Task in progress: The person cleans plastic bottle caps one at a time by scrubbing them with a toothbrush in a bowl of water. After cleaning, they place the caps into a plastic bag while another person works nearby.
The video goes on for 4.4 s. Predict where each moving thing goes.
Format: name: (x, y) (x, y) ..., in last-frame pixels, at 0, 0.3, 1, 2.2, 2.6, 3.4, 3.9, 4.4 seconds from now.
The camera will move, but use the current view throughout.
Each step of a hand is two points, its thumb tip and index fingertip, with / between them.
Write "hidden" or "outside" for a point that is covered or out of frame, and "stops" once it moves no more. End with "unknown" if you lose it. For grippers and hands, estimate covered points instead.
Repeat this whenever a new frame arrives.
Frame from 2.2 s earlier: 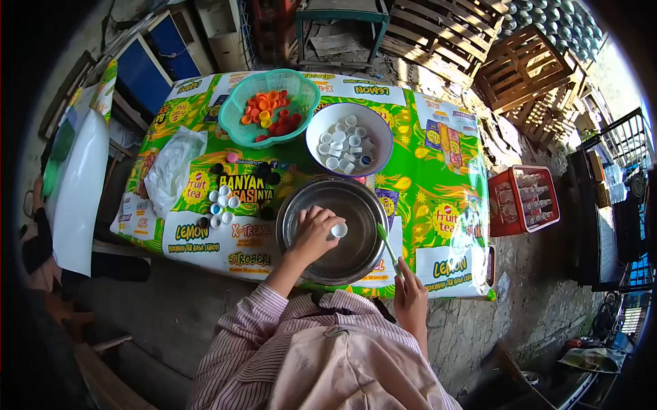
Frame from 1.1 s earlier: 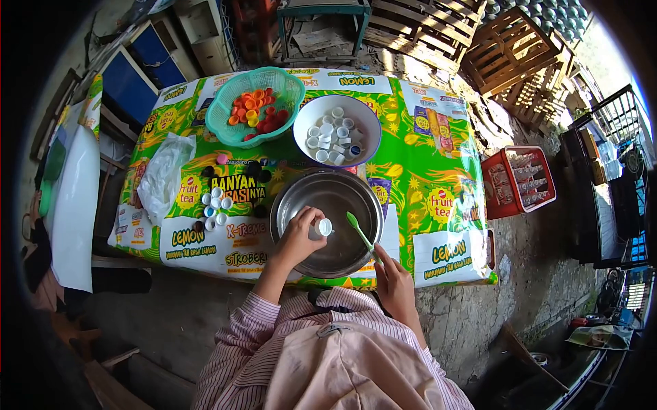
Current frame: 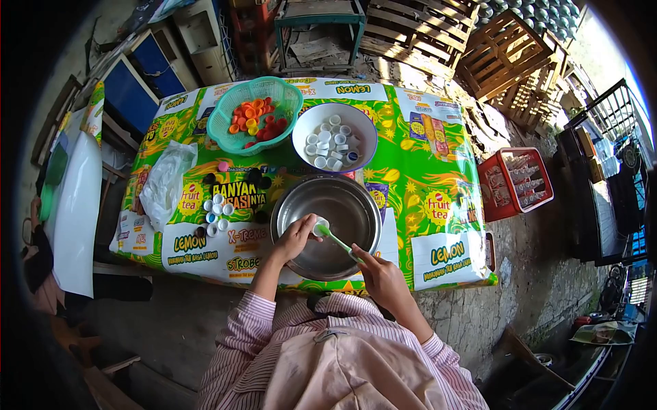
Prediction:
green toothbrush: (340, 243) (340, 236) (348, 228) (345, 232) (366, 234) (346, 241) stops
white bottle cap: (320, 227) (317, 224) (321, 223) (335, 211) (330, 216) (329, 223) stops
left hand: (311, 213)/(325, 224) (313, 207)/(316, 230) (325, 207)/(318, 235) (322, 208)/(335, 203) (315, 213)/(335, 205) (332, 233)/(286, 187) (333, 234)/(286, 190) (328, 236)/(289, 184)
right hand: (362, 267)/(357, 243) (359, 261)/(354, 238) (372, 261)/(365, 234) (351, 265)/(354, 245) (374, 268)/(378, 245) (363, 269)/(360, 248) (365, 273)/(364, 250) (365, 265)/(363, 242)

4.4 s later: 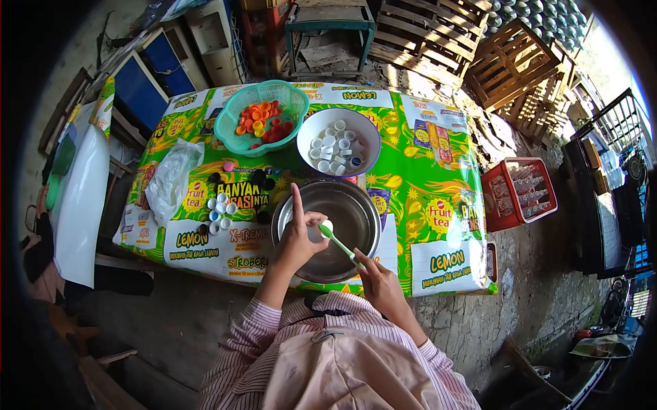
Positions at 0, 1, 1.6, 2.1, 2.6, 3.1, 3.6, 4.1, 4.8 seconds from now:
green toothbrush: (342, 246) (345, 233) (353, 235) (356, 240) (361, 250) (359, 241) (349, 237) (382, 239) (372, 246)
white bottle cap: (325, 228) (316, 221) (319, 221) (321, 222) (328, 153) hidden hidden hidden hidden
white bottle cap with blue top: (231, 208) (231, 208) (231, 208) (231, 208) (231, 208) (229, 202) (227, 197) (333, 238) (329, 239)
left hand: (327, 239)/(290, 185) (319, 229)/(305, 190) (312, 221)/(317, 201) (312, 220)/(319, 210) (333, 161)/(329, 145) (254, 203)/(240, 187) (232, 203)/(225, 192) (331, 245)/(335, 231) (331, 247)/(330, 235)
right hand: (362, 269)/(361, 246) (356, 264)/(356, 244) (357, 273)/(358, 251) (363, 273)/(364, 253) (370, 276)/(371, 257) (372, 266)/(372, 248) (361, 265)/(359, 244) (385, 272)/(389, 254) (379, 273)/(379, 256)

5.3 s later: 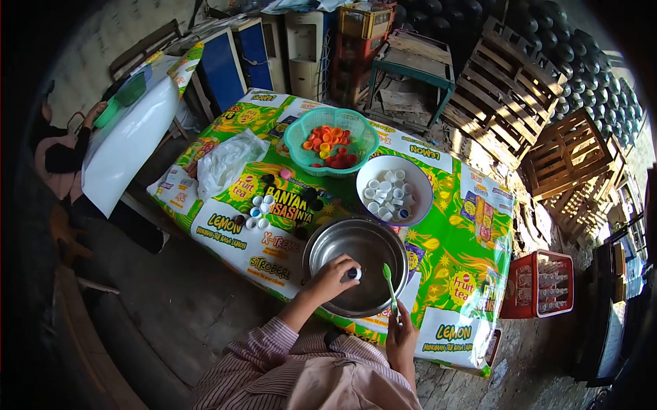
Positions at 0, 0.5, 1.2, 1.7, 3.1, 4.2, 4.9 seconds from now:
green toothbrush: (392, 291) (390, 284) (386, 282) (377, 288) (385, 281) (374, 276) (386, 278)
white bottle cap with blue top: (354, 274) (354, 279) (373, 265) (366, 269) (371, 266) (363, 258) (359, 262)
left hand: (358, 282)/(360, 266) (356, 284)/(361, 272) (369, 270)/(375, 257) (361, 272)/(367, 264) (366, 270)/(366, 264) (352, 260)/(362, 247) (360, 274)/(349, 230)
right hand: (392, 318)/(398, 301) (394, 312)/(399, 292) (388, 317)/(389, 293) (386, 324)/(382, 303) (384, 314)/(390, 292) (382, 309)/(382, 288) (389, 314)/(394, 290)

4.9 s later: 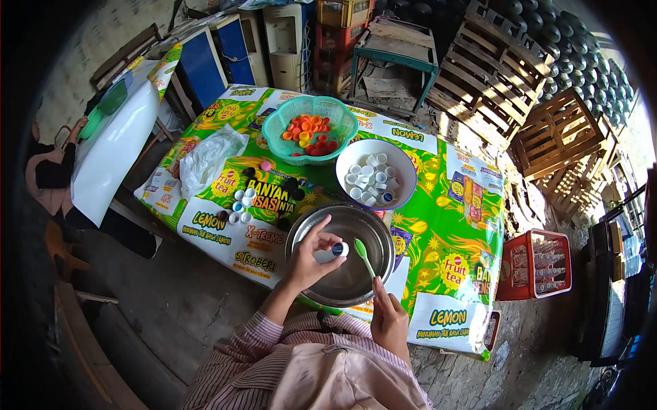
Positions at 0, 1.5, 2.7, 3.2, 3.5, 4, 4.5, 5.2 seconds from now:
green toothbrush: (369, 264) (369, 273) (367, 273) (374, 272) (382, 274) (381, 275) (362, 275) (361, 274)
white bottle cap with dark top: (246, 202) (246, 202) (249, 203) (291, 205) (341, 261) (348, 260) stops
left hand: (342, 262)/(328, 216) (340, 260)/(346, 248) (250, 209)/(246, 201) (291, 214)/(288, 210) (337, 267)/(349, 227) (344, 271)/(349, 223) (344, 266)/(327, 218) (347, 267)/(335, 222)
right hand: (375, 301)/(377, 276) (375, 303)/(380, 281) (376, 303)/(379, 282) (380, 302)/(385, 282) (386, 307)/(392, 286) (386, 304)/(391, 284) (372, 301)/(371, 280) (370, 304)/(371, 283)

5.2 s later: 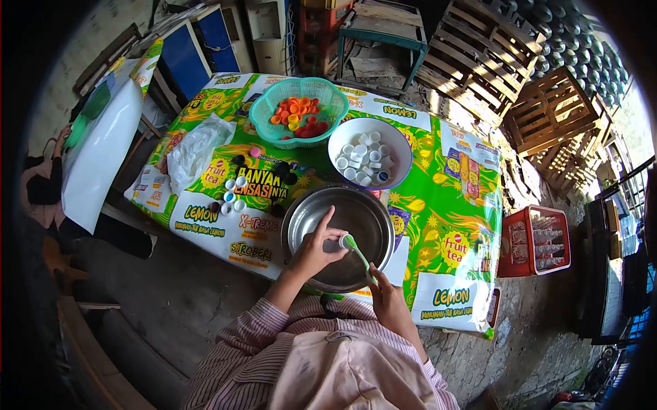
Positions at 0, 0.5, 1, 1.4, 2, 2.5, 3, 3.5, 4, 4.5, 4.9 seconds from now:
green toothbrush: (361, 257) (367, 251) (357, 255) (352, 257) (356, 260) (380, 249) (377, 253) (375, 258) (372, 265) (375, 259) (373, 257)
white bottle cap with dark top: (346, 242) (348, 241) (342, 240) (339, 239) (338, 248) (343, 238) (335, 238) (333, 252) (363, 168) hidden hidden
left hand: (346, 251)/(331, 205) (339, 242)/(347, 233) (332, 231)/(343, 232) (330, 225)/(337, 239) (338, 230)/(330, 252) (343, 248)/(343, 232) (337, 250)/(340, 234) (335, 260)/(332, 252) (367, 175)/(363, 165) (245, 203)/(241, 189) (245, 217)/(241, 211)
right hand: (372, 287)/(372, 266) (381, 281)/(380, 259) (370, 284)/(369, 261) (373, 284)/(370, 261) (379, 285)/(372, 262) (388, 282)/(390, 256) (385, 285)/(386, 262) (385, 291)/(388, 269) (382, 291)/(384, 270) (386, 288)/(388, 267) (385, 287)/(385, 266)

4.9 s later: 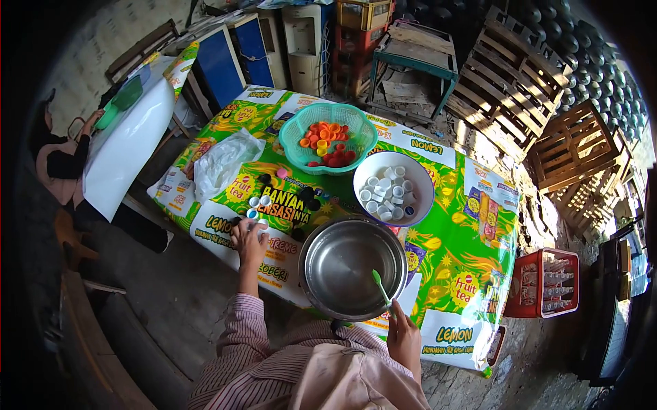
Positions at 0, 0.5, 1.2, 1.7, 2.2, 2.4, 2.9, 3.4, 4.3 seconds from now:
green toothbrush: (384, 292) (376, 274) (298, 228) (272, 197) (204, 180) (203, 178) (205, 175) (332, 223) (412, 308)
white bottle cap: (262, 225) (295, 233) (270, 253) (251, 227) (187, 201) (186, 201) (186, 199) (293, 256) (350, 268)
translucent white plastic bag: (226, 162) (226, 162) (222, 160) (200, 130) (111, 117) (107, 118) (82, 134) (76, 124) hidden
left hand: (265, 236)/(263, 229) (296, 247)/(294, 244) (203, 176)/(185, 177) (181, 134)/(178, 122) (98, 136)/(94, 141) (95, 136)/(92, 143) (91, 130)/(81, 145) (269, 255)/(272, 224) (346, 276)/(369, 241)
right hand: (391, 321)/(394, 302) (364, 304)/(370, 297) (276, 256)/(277, 254) (258, 227)/(259, 223) (194, 203)/(194, 201) (192, 204)/(192, 202) (193, 200)/(195, 198) (297, 256)/(305, 261) (383, 321)/(388, 318)

